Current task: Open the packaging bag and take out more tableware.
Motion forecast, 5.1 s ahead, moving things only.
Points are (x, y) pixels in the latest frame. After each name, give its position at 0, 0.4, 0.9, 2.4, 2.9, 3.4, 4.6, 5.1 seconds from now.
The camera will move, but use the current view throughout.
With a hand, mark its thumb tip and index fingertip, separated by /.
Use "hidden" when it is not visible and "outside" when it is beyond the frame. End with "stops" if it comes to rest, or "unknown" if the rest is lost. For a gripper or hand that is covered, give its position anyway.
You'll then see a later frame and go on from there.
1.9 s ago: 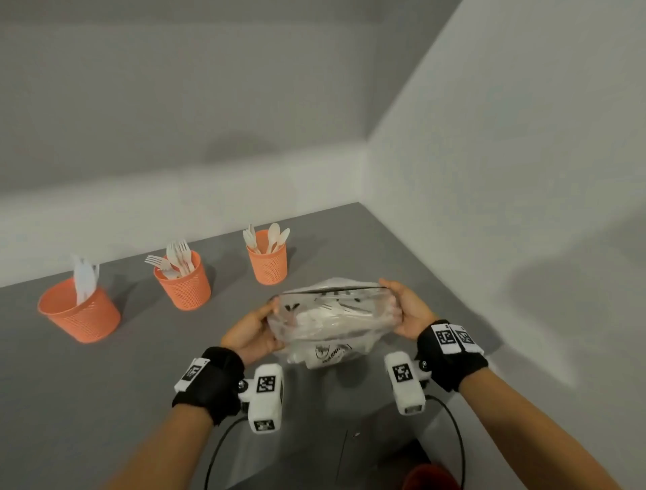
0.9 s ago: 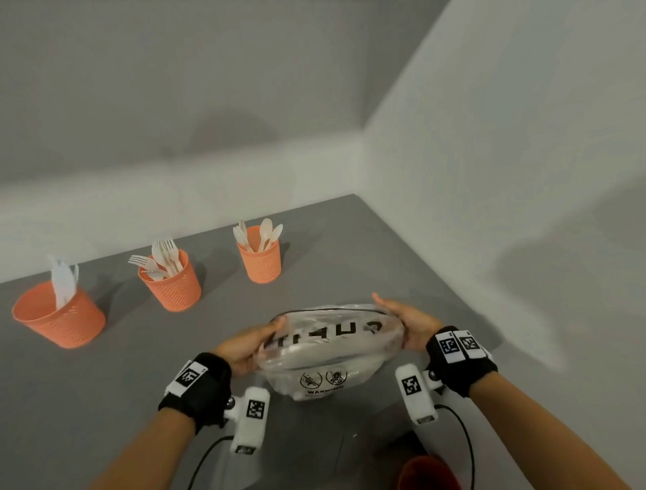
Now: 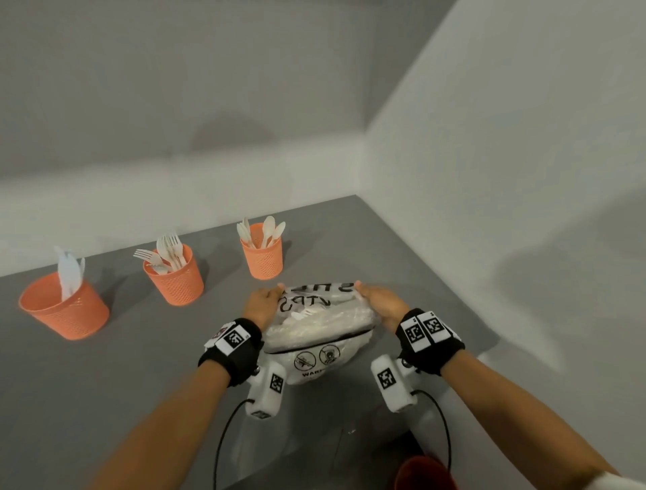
clear printed plastic bag: (319, 331) (319, 325) (313, 324) (312, 326) (308, 321) (312, 329) (310, 308) (308, 308)
left hand: (281, 282)/(284, 307) (273, 281)/(275, 278) (279, 324)/(283, 317) (271, 288)/(265, 305) (280, 293)/(267, 299) (275, 352)/(270, 309) (267, 312)/(269, 273) (267, 309)/(269, 272)
right hand: (354, 281)/(348, 295) (359, 284)/(355, 277) (351, 333)/(344, 326) (332, 275)/(351, 295) (325, 307)/(343, 298) (357, 338)/(342, 305) (319, 324)/(318, 293) (297, 320)/(300, 290)

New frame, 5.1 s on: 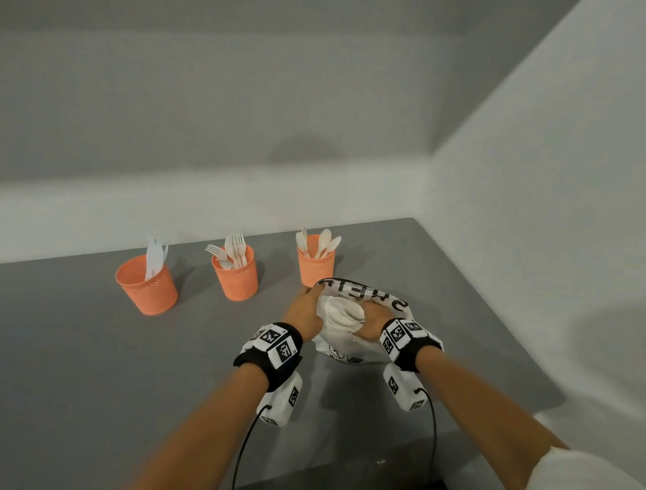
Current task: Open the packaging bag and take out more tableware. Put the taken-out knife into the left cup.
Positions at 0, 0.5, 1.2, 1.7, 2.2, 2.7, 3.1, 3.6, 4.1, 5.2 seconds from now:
clear printed plastic bag: (355, 323) (355, 325) (355, 325) (358, 320) (366, 316) (373, 317) (374, 319) (375, 324) (383, 319) (383, 319)
bunch of white plastic cutlery: (343, 314) (341, 317) (345, 312) (350, 305) (358, 293) (363, 296) (371, 280) (388, 267) (338, 264) (189, 289)
left hand: (317, 317)/(323, 282) (316, 319)/(322, 287) (312, 314)/(318, 284) (316, 307)/(322, 279) (327, 301)/(329, 272) (334, 302)/(335, 272) (338, 301)/(338, 274) (347, 313)/(346, 281) (290, 304)/(315, 320) (214, 285)/(218, 285)
right hand: (342, 334)/(349, 305) (345, 333)/(355, 307) (349, 333)/(356, 304) (354, 325)/(358, 301) (359, 316)/(364, 293) (367, 318)/(368, 288) (368, 303)/(371, 288) (373, 276)/(377, 274) (315, 264)/(320, 263) (186, 321)/(179, 313)

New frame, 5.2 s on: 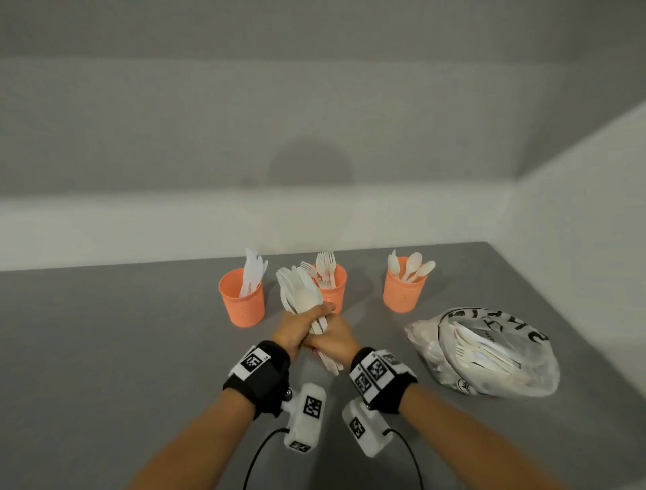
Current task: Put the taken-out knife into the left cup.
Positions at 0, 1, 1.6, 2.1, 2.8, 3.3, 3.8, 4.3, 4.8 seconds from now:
bunch of white plastic cutlery: (308, 308) (343, 295) (340, 295) (337, 295) (327, 296) (338, 292) (340, 293) (343, 288) (346, 294)
bunch of white plastic knives: hidden hidden hidden (299, 278) (299, 328) (288, 286) (293, 285) (303, 289) (295, 286)
left hand: (338, 307)/(332, 306) (360, 288)/(358, 287) (319, 271)/(318, 278) (299, 268)/(312, 276) (333, 282)/(332, 281) (305, 259)/(308, 263) (312, 261)/(315, 268) (320, 277)/(324, 284) (295, 263)/(303, 272)
right hand: (304, 340)/(298, 332) (326, 319)/(325, 320) (323, 311)/(325, 312) (319, 304)/(320, 309) (322, 320)/(319, 314) (320, 300)/(328, 307) (324, 290)/(328, 307) (327, 289)/(328, 299) (331, 296)/(330, 304)

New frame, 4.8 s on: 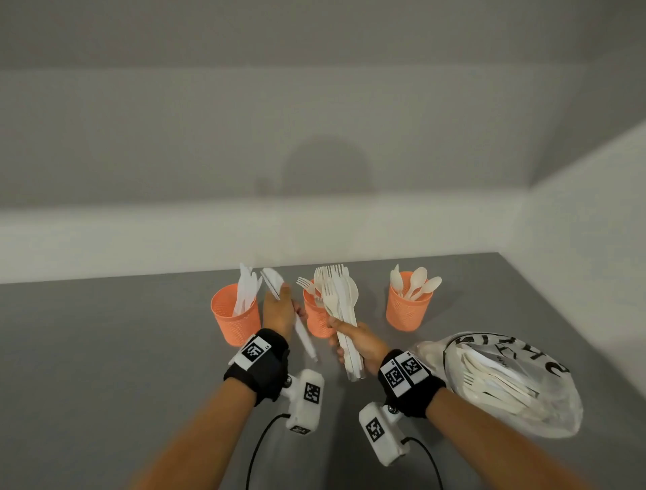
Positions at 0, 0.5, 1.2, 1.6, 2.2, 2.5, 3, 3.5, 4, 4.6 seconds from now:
bunch of white plastic knives: (288, 308) (299, 290) (302, 297) (295, 296) (305, 283) (309, 298) (304, 317) (303, 307) (294, 292) (292, 283)
left hand: (288, 283)/(296, 292) (320, 283)/(313, 287) (308, 291)/(311, 302) (313, 280)/(315, 284) (310, 275)/(311, 278) (320, 290)/(329, 302) (328, 295)/(329, 320) (336, 295)/(330, 298) (309, 277)/(313, 283) (299, 265)/(302, 274)
right hand: (327, 319)/(326, 328) (317, 321)/(322, 328) (325, 310)/(323, 328) (327, 317)/(321, 322) (337, 299)/(325, 318) (330, 306)/(330, 325) (318, 318)/(324, 333) (314, 328)/(318, 331) (330, 320)/(338, 331) (323, 323)/(332, 329)

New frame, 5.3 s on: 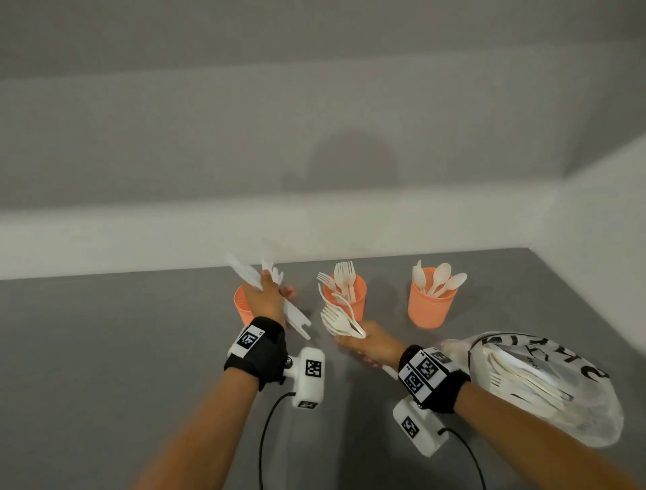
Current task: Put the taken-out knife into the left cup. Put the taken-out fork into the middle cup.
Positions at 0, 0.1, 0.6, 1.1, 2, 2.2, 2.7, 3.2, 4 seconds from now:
bunch of white plastic cutlery: (349, 327) (351, 326) (368, 310) (359, 315) (356, 314) (359, 318) (357, 316) (356, 312) (370, 311)
bunch of white plastic knives: (270, 296) (262, 299) (228, 254) (254, 283) stops
bunch of white plastic forks: hidden hidden hidden hidden hidden (321, 286) (333, 327) (307, 302) (299, 292)
left hand: (266, 270)/(272, 273) (265, 273)/(269, 289) (234, 230)/(244, 258) (256, 253)/(248, 247) (337, 302)/(338, 322) (316, 277)/(331, 297) (354, 301)/(356, 312) (321, 269)/(318, 291) (308, 258)/(311, 278)
right hand: (333, 337)/(343, 341) (334, 331)/(348, 338) (350, 309)/(366, 324) (342, 314)/(351, 324) (337, 324)/(340, 315) (345, 317)/(346, 323) (354, 301)/(348, 315) (352, 315)/(345, 316) (372, 312)/(366, 323)

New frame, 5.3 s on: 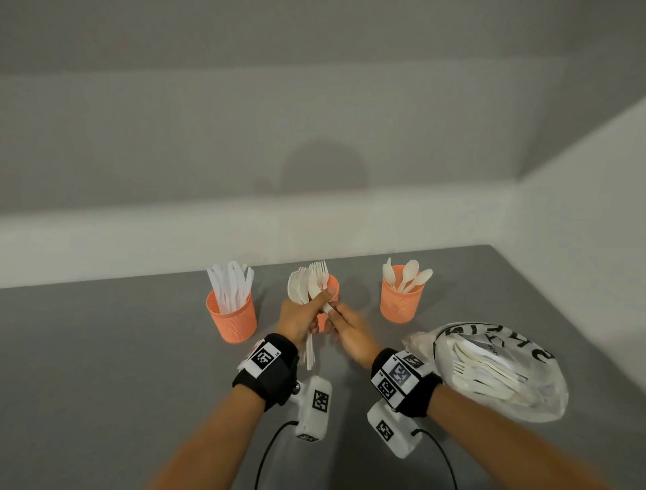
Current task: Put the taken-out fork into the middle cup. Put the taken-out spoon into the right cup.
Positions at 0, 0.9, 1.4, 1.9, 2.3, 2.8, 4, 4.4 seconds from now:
clear printed plastic bag: (491, 370) (491, 370) (491, 370) (491, 370) (491, 370) (491, 370) (468, 368) (466, 370)
bunch of white plastic cutlery: (322, 298) (408, 270) (418, 257) (395, 270) (400, 272) (405, 275) stops
bunch of white plastic forks: (303, 308) (289, 284) (301, 251) (322, 265) (320, 278) stops
left hand: (333, 289)/(325, 302) (294, 258)/(300, 277) (304, 234)/(309, 249) (330, 260)/(321, 256) (319, 266)/(309, 262) (326, 243)/(309, 229) (428, 341)/(432, 316) (425, 341)/(427, 317)
right hand: (329, 308)/(319, 313) (401, 277)/(399, 260) (409, 259)/(409, 250) (385, 254)/(385, 252) (392, 266)/(392, 251) (424, 248)/(412, 248) (453, 364)/(449, 342) (459, 370)/(451, 341)

